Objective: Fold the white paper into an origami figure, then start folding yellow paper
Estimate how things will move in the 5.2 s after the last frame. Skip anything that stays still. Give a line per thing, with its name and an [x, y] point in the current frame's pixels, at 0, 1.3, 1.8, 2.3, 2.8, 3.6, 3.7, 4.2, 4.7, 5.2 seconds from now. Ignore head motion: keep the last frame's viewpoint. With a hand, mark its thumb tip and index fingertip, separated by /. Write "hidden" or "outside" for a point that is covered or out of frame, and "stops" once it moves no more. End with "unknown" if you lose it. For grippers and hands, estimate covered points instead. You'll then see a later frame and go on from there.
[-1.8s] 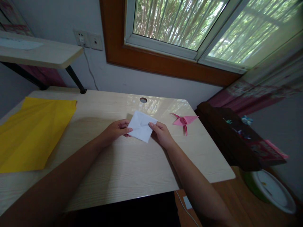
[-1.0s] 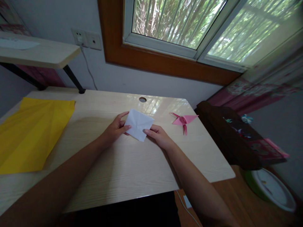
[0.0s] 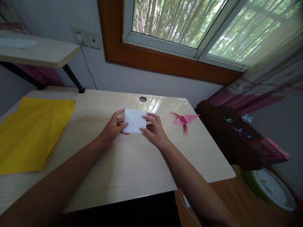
folded white origami paper: [135, 121] [139, 119] [139, 129] [138, 137] [135, 137] [136, 127] [135, 126] [137, 121] stops
left hand: [129, 124]/[125, 110] [127, 122]/[128, 117] [132, 128]/[134, 120] [134, 130]/[138, 121] [132, 127]/[134, 118] [128, 121]/[129, 116] [127, 120]/[128, 114] [124, 117]/[129, 119] [128, 121]/[126, 122] [126, 127]/[135, 120]
right hand: [142, 129]/[144, 118] [152, 124]/[149, 123] [148, 124]/[146, 121] [145, 128]/[143, 131] [141, 129]/[144, 125] [146, 124]/[147, 123] [146, 124]/[145, 123] [148, 125]/[145, 125] [150, 122]/[151, 129] [148, 125]/[147, 120]

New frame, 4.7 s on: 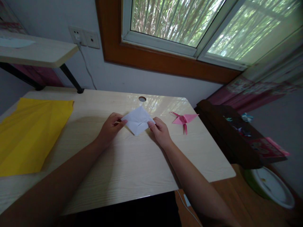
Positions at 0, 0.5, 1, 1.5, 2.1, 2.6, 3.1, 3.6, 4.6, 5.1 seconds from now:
folded white origami paper: [138, 120] [137, 121] [136, 125] [134, 130] [133, 128] [133, 126] [135, 124] [134, 127] stops
left hand: [128, 121]/[126, 122] [126, 128]/[134, 120] [125, 128]/[134, 125] [127, 130]/[132, 128] [122, 122]/[121, 124] [117, 121]/[120, 123] [123, 125]/[121, 123] [126, 131]/[120, 128] [126, 128]/[121, 125] [126, 129]/[121, 126]
right hand: [149, 122]/[151, 130] [147, 125]/[147, 120] [147, 130]/[140, 120] [141, 134]/[141, 129] [144, 132]/[147, 131] [147, 131]/[148, 131] [149, 129]/[150, 130] [145, 134]/[145, 127] [148, 133]/[150, 131] [146, 134]/[148, 131]

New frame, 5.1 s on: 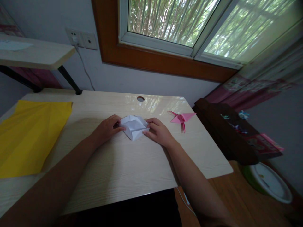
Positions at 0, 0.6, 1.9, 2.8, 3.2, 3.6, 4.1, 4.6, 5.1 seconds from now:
folded white origami paper: [134, 127] [134, 126] [137, 135] [138, 136] [137, 136] [138, 136] [138, 135] [137, 131] [136, 130]
right hand: [144, 133]/[146, 130] [146, 131]/[147, 130] [147, 126]/[139, 123] [145, 128]/[139, 125] [145, 129]/[140, 125] [145, 129]/[139, 125] [145, 128]/[141, 126] [145, 134]/[142, 124] [142, 140]/[140, 124]

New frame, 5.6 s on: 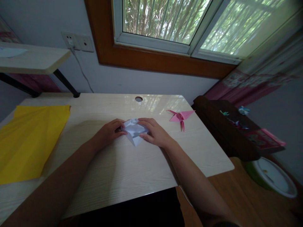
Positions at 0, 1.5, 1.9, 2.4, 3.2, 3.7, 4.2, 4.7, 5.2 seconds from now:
folded white origami paper: [134, 131] [132, 128] [133, 128] [131, 127] [132, 129] [133, 128] [132, 128] [132, 122] [131, 121]
left hand: [126, 133]/[124, 130] [122, 129]/[120, 128] [122, 128]/[121, 127] [125, 132]/[125, 130] [130, 138]/[130, 136] [128, 136]/[127, 135] [119, 131]/[121, 131] [114, 126]/[117, 127] [118, 124]/[114, 126]
right hand: [140, 137]/[137, 124] [140, 138]/[139, 137] [140, 138]/[139, 135] [138, 137]/[137, 135] [136, 138]/[134, 135] [142, 133]/[143, 131] [146, 133]/[145, 133] [148, 129]/[148, 129] [148, 129]/[147, 130]

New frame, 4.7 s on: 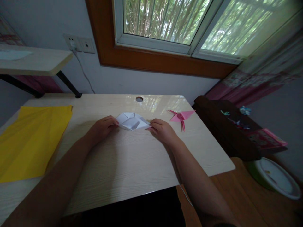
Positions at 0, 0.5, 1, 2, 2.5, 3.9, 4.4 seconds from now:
folded white origami paper: [133, 122] [132, 121] [133, 125] [133, 127] [132, 128] [136, 133] [135, 130]
left hand: [115, 126]/[118, 126] [119, 124]/[115, 126] [120, 127]/[120, 126] [123, 135]/[122, 115] [123, 132]/[126, 120] [127, 135]/[132, 124] [126, 130]/[129, 121]
right hand: [149, 129]/[149, 129] [148, 129]/[148, 130] [147, 129]/[146, 129] [149, 131]/[147, 127] [147, 132]/[144, 127] [141, 128]/[139, 124] [142, 126]/[139, 121]

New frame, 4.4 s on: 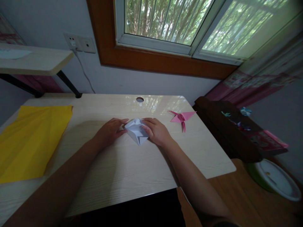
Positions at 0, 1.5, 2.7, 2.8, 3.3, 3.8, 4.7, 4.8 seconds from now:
folded white origami paper: [136, 131] [134, 129] [131, 124] [131, 122] [135, 125] stops
left hand: [126, 131]/[129, 122] [126, 134]/[127, 120] [128, 135]/[126, 128] [127, 135]/[127, 129] [125, 131]/[128, 132] [124, 131]/[127, 132] stops
right hand: [143, 127]/[140, 122] [146, 133]/[144, 127] [150, 126]/[148, 125] [151, 124]/[148, 121] [147, 128]/[144, 124] [148, 131]/[145, 129] [147, 133]/[145, 132] [147, 132]/[145, 132]

